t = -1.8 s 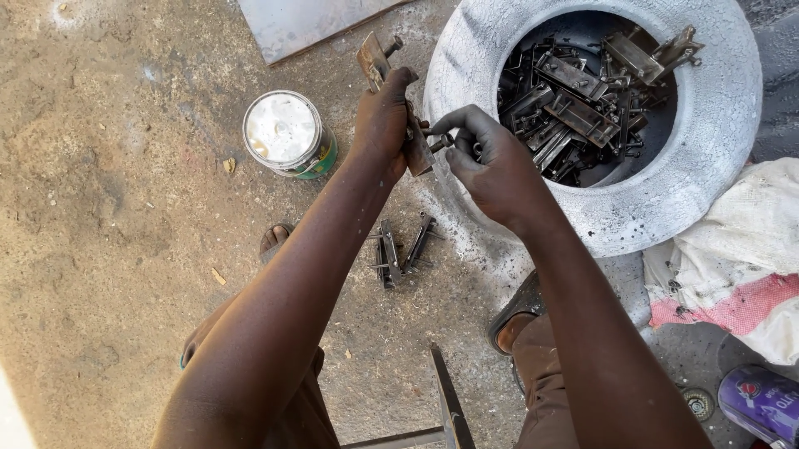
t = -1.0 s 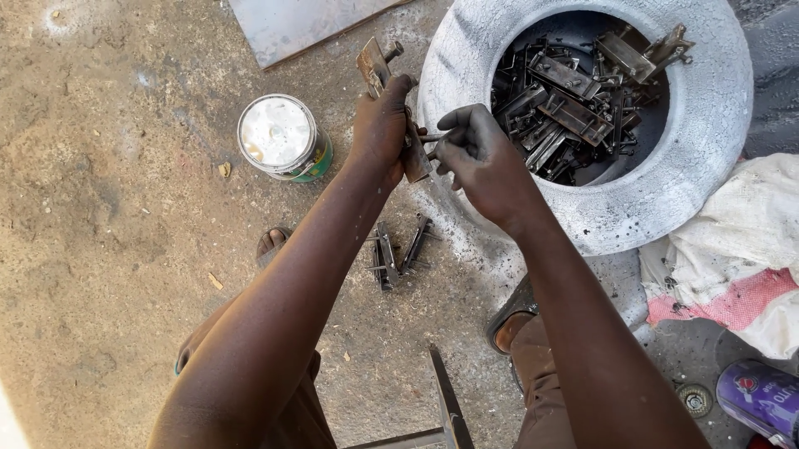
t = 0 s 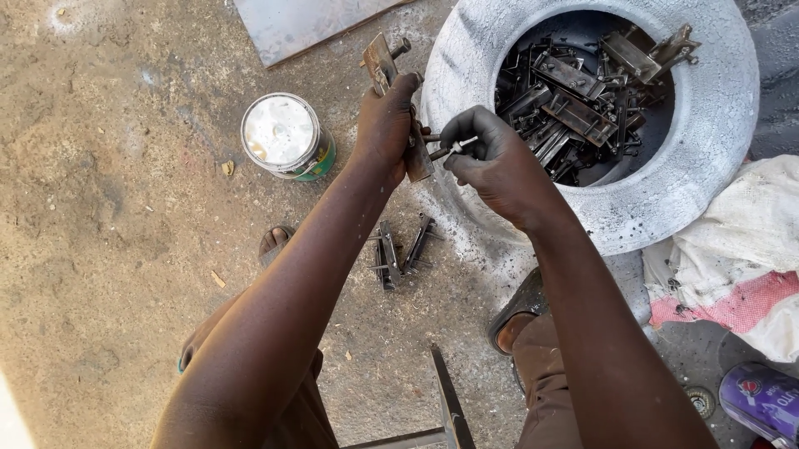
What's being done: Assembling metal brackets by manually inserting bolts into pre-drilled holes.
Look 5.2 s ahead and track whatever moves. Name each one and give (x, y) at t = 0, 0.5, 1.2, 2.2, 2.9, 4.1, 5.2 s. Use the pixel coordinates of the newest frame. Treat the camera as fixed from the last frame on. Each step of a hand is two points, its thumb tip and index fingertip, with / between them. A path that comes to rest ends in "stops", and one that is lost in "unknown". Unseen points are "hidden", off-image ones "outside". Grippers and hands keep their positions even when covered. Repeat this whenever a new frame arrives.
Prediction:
metal bracket with bolts: (399, 109) (436, 125) (438, 125) (435, 121) (447, 126) (449, 125) (447, 146)
left hand: (414, 79)/(411, 85) (462, 104)/(459, 110) (463, 110)/(462, 113) (460, 102)/(463, 107) (471, 115)/(474, 114) (471, 112)/(475, 109) (477, 134)/(469, 139)
right hand: (447, 163)/(443, 146) (507, 96)/(495, 104) (504, 128)/(485, 102) (503, 111)/(492, 106) (506, 110)/(493, 91) (511, 110)/(490, 87) (485, 95)/(502, 119)

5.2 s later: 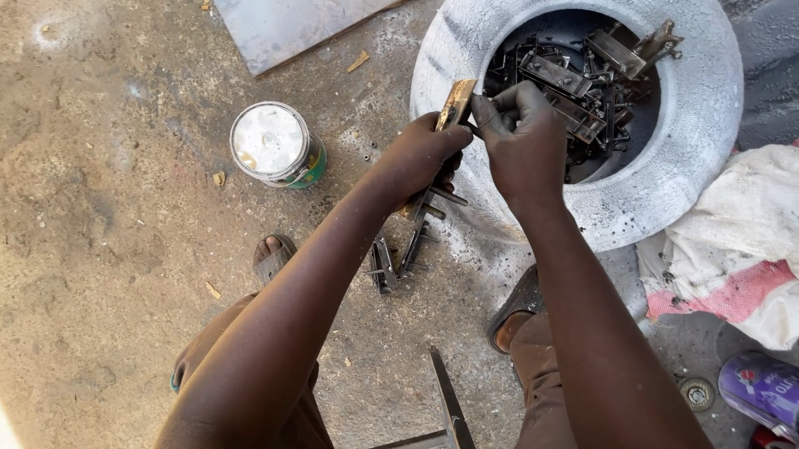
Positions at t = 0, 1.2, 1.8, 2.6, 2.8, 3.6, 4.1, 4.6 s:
metal bracket with bolts: (438, 150) (438, 151) (438, 153) (437, 152) (435, 153) (422, 155) (369, 255) hidden
left hand: (468, 137)/(460, 142) (469, 137)/(458, 144) (470, 141)/(460, 144) (467, 144)/(459, 142) (465, 143)/(462, 137) (451, 145)/(430, 136) (361, 242)/(361, 247) (403, 239)/(396, 228)
right hand: (474, 98)/(492, 121) (475, 115)/(496, 85) (489, 130)/(491, 111) (505, 90)/(494, 115) (480, 123)/(493, 109) (494, 99)/(487, 119) (423, 255)/(425, 248) (415, 213)/(419, 211)

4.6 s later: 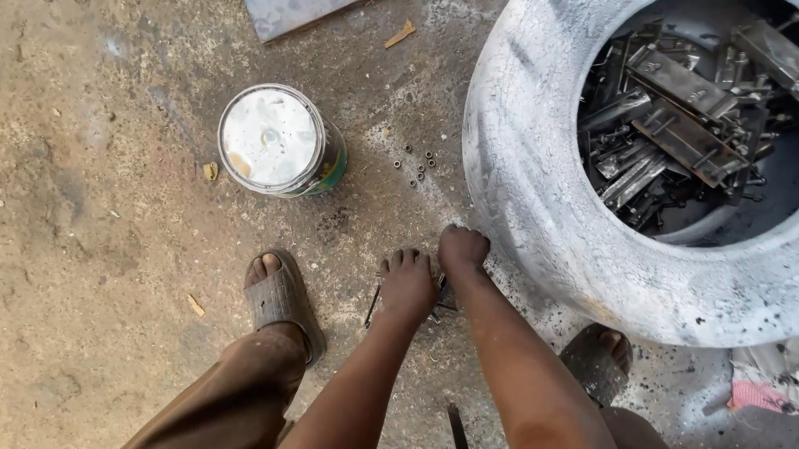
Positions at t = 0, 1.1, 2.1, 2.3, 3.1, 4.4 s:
metal bracket with bolts: hidden (617, 141) (475, 189) (453, 242) (492, 163) (468, 145)
left hand: (433, 281)/(425, 263) (615, 155)/(610, 145) (487, 131)/(479, 160) (450, 161)/(462, 208) (515, 84)/(512, 140) (479, 60)/(487, 114)
right hand: (450, 241)/(454, 238) (626, 100)/(622, 106) (577, 295)/(554, 197) (593, 302)/(567, 323) (586, 234)/(585, 242) (573, 212)/(565, 199)

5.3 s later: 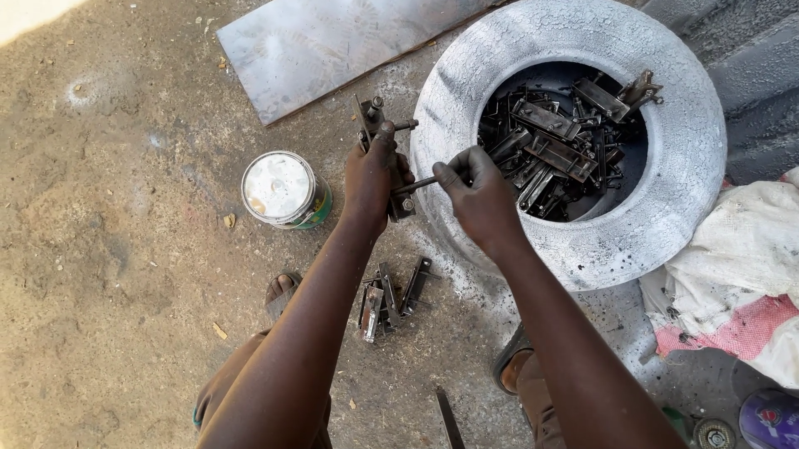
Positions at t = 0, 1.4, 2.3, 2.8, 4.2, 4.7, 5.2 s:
metal bracket with bolts: (386, 160) (380, 162) (384, 161) (386, 163) (415, 166) (421, 173) (422, 173)
left hand: (390, 123)/(394, 145) (393, 129)/(389, 154) (399, 128)/(393, 155) (398, 133)/(392, 157) (430, 134)/(430, 159) (444, 145)/(443, 164) (442, 143)/(441, 163)
right hand: (438, 165)/(448, 178) (431, 200)/(412, 201) (418, 193)/(432, 198) (430, 206)/(422, 205) (459, 149)/(445, 158) (467, 146)/(457, 165) (457, 159)/(465, 146)

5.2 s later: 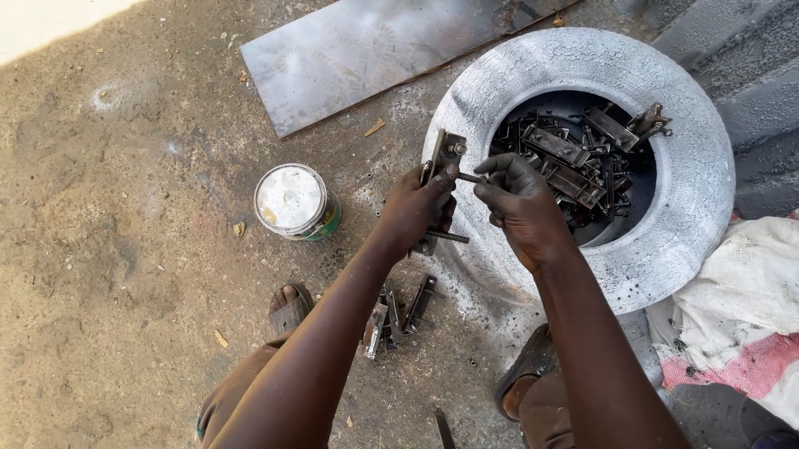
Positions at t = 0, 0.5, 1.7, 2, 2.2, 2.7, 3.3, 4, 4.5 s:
left hand: (458, 166)/(457, 184) (454, 164)/(449, 182) (460, 166)/(457, 183) (463, 167)/(459, 185) (463, 167)/(460, 186) (466, 176)/(465, 192) (464, 201)/(447, 192) (458, 196)/(437, 184) (455, 195)/(435, 188)
right hand: (473, 182)/(480, 170) (495, 194)/(477, 192) (491, 168)/(483, 180) (492, 166)/(478, 186) (483, 179)/(488, 169) (516, 155)/(499, 175) (490, 164)/(486, 188) (489, 161)/(486, 177) (493, 164)/(477, 180)

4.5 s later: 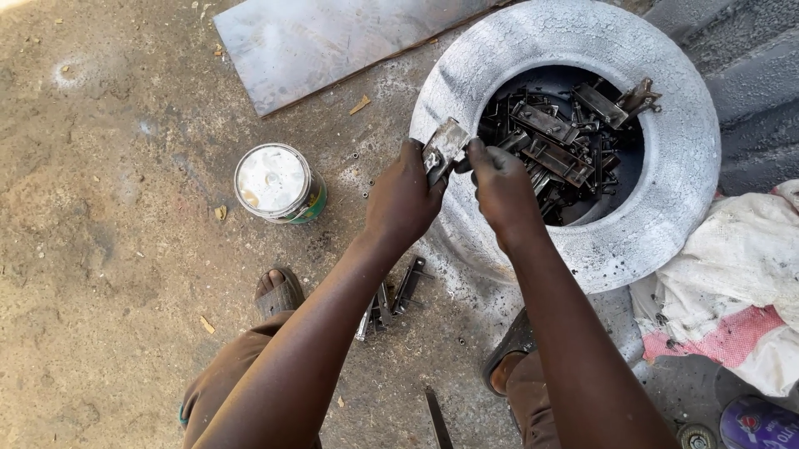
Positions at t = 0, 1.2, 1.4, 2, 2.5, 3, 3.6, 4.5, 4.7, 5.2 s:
right hand: (482, 140)/(465, 157) (474, 152)/(475, 147) (478, 134)/(455, 172) (468, 160)/(471, 156) (462, 159)/(476, 149) (483, 138)/(474, 151) (465, 154)/(471, 143) (464, 156)/(475, 149) (475, 149)/(464, 167) (469, 152)/(473, 151)

